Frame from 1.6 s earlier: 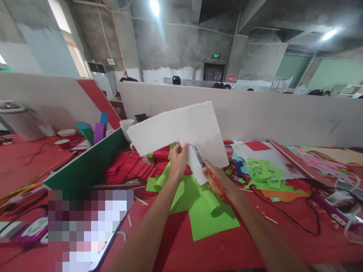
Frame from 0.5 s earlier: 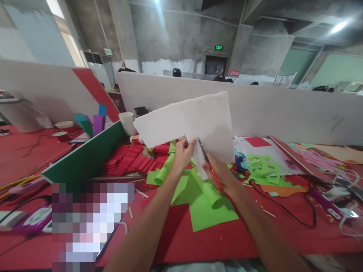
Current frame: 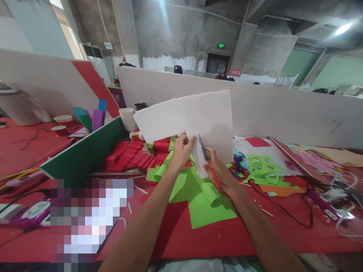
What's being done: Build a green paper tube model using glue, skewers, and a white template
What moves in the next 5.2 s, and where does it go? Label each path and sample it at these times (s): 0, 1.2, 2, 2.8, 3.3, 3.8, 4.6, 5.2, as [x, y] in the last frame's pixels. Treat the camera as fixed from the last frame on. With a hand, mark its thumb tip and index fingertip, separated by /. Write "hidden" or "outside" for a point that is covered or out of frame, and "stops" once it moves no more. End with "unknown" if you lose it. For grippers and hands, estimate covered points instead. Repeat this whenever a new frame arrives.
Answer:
white foam board: [196, 119] [193, 116] [193, 116] [193, 118] [173, 113] [171, 116] [213, 133] [216, 142]
red and yellow scissors: [209, 161] [208, 159] [209, 161] [221, 160] [228, 157] [237, 151] [268, 150] [277, 152]
left hand: [196, 136]/[195, 143] [195, 135]/[194, 142] [196, 135]/[195, 143] [199, 138]/[197, 146] [185, 131]/[183, 141] [185, 132]/[184, 140] unknown
right hand: [203, 162]/[203, 152] [202, 161]/[200, 145] [203, 160]/[202, 144] [218, 161]/[209, 150] [226, 159]/[218, 157] [233, 151]/[230, 147] [260, 144]/[264, 144] [268, 144]/[274, 147]

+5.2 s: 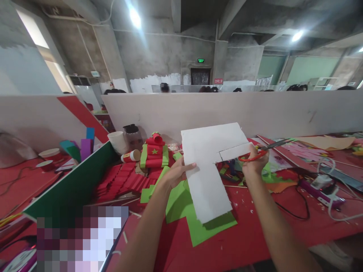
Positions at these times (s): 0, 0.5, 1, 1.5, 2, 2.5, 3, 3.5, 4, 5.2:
white foam board: [204, 151] [182, 141] [188, 143] [188, 143] [188, 143] [188, 143] [188, 143] [190, 144] [191, 144] [178, 139]
red and yellow scissors: [261, 150] [218, 160] [211, 160] [211, 160] [211, 160] [212, 160] [212, 160] [212, 160] [213, 160] [218, 168]
left hand: [197, 163]/[195, 155] [174, 149]/[168, 146] [180, 151]/[175, 147] [180, 151]/[175, 146] [180, 151]/[175, 146] [181, 151]/[176, 146] [181, 151]/[176, 146] [182, 152]/[177, 145] [183, 152]/[178, 144] [172, 149]/[166, 147]
right hand: [251, 145]/[258, 146] [217, 155]/[213, 159] [210, 156]/[205, 163] [210, 156]/[206, 163] [210, 156]/[206, 164] [207, 157]/[206, 164] [207, 157]/[207, 164] [207, 156]/[207, 163] [207, 156]/[209, 164] [209, 165]/[209, 167]

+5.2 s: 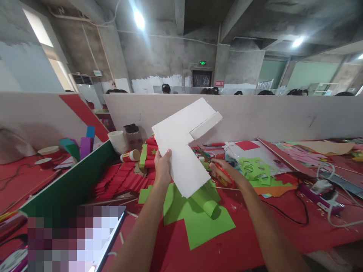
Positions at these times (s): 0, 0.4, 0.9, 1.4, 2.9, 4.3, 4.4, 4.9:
white foam board: [179, 140] [180, 140] [183, 142] [194, 151] [197, 154] [177, 142] [176, 136] [207, 134]
red and yellow scissors: [218, 170] [227, 184] [238, 195] [231, 190] stops
white foam strip: hidden hidden hidden [230, 155] [236, 158] [220, 150] [217, 151] [235, 147]
left hand: [172, 150]/[166, 148] [171, 150]/[167, 146] [174, 152]/[171, 147] [185, 156]/[182, 149] [189, 158]/[185, 152] [172, 151]/[165, 148] [171, 150]/[163, 148] [179, 152]/[174, 148]
right hand: [208, 167]/[209, 169] [223, 181]/[225, 178] [233, 194]/[232, 188] [215, 155]/[214, 156] [216, 154]/[221, 149] [207, 160]/[211, 161] [204, 163]/[210, 162] [218, 155]/[224, 156]

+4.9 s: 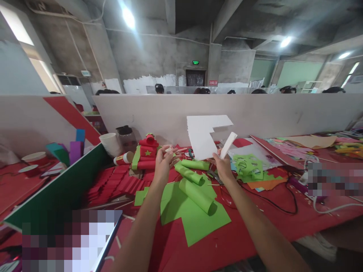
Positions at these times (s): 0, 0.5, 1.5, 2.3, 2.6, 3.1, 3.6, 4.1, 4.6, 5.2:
white foam board: [201, 134] [192, 128] [243, 141] [242, 153] stops
white foam strip: [228, 145] [216, 151] [221, 133] [214, 143] [206, 146] [203, 150] [201, 150] [206, 149] [206, 160] [207, 162]
green paper tube: hidden [153, 186] [153, 186] [153, 186] [153, 186] [164, 173] [173, 164] [177, 163] [183, 166] [185, 169]
left hand: [174, 152]/[169, 148] [190, 159]/[187, 153] [179, 155]/[177, 152] [200, 199]/[206, 187] [198, 206]/[205, 195] [176, 170]/[170, 166] [165, 176]/[167, 167] [180, 170]/[178, 156] [184, 174]/[184, 159] [186, 177]/[187, 161]
right hand: [213, 154]/[219, 154] [201, 158]/[206, 158] [212, 143]/[212, 141] [210, 156]/[214, 152] [209, 157]/[210, 155] [207, 158]/[207, 156] [206, 158]/[206, 155] [212, 157]/[212, 156] [212, 164]/[211, 161] [213, 165]/[214, 163]

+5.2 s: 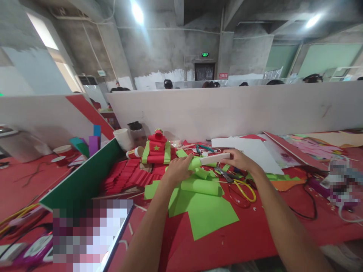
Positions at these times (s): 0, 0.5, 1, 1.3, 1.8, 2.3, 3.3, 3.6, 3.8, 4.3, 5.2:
white foam strip: [214, 159] [218, 150] [212, 154] [211, 155] [212, 153] [211, 152] [211, 154] [211, 155] [210, 156] [205, 158] [202, 161]
green paper tube: [191, 165] [186, 162] [185, 168] [186, 165] [180, 170] [185, 162] [191, 164] [191, 163] [192, 163] [191, 164] [187, 167]
left hand: [193, 172]/[194, 157] [189, 168]/[187, 155] [197, 157]/[198, 155] [196, 156]/[196, 158] [175, 159]/[175, 156] [187, 170]/[185, 159] [192, 171]/[192, 157] [193, 169]/[192, 156] [193, 170]/[193, 157] [193, 171]/[193, 157] [188, 171]/[193, 159]
right hand: [221, 162]/[222, 160] [226, 150]/[230, 155] [220, 154]/[222, 156] [219, 156]/[221, 157] [221, 153]/[224, 155] [219, 153]/[222, 154] [219, 152]/[219, 155] [217, 155]/[218, 157] [216, 157]/[216, 157] [209, 156]/[209, 159] [204, 160]/[203, 161]

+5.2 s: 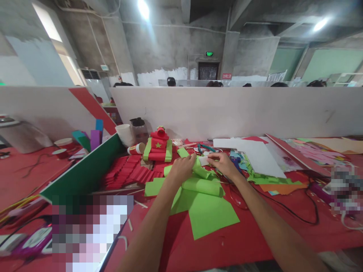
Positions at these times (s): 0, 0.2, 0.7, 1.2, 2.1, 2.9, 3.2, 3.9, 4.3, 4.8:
green paper tube: [189, 165] [186, 167] [196, 158] [197, 154] [207, 147] [204, 148] [203, 149] [202, 153] [205, 158] [207, 158]
left hand: [190, 170]/[195, 158] [190, 170]/[197, 159] [197, 158]/[193, 146] [185, 147]/[184, 144] [190, 147]/[191, 143] [192, 149]/[190, 147] [189, 149]/[187, 148] [205, 159]/[202, 146] [207, 163]/[206, 150] [203, 166]/[206, 151]
right hand: [206, 160]/[205, 160] [203, 163]/[204, 163] [208, 159]/[209, 158] [212, 156]/[211, 155] [221, 151]/[221, 149] [219, 153]/[222, 148] [219, 154]/[222, 148] [217, 159]/[217, 153] [215, 155]/[216, 149] [206, 165]/[204, 151]

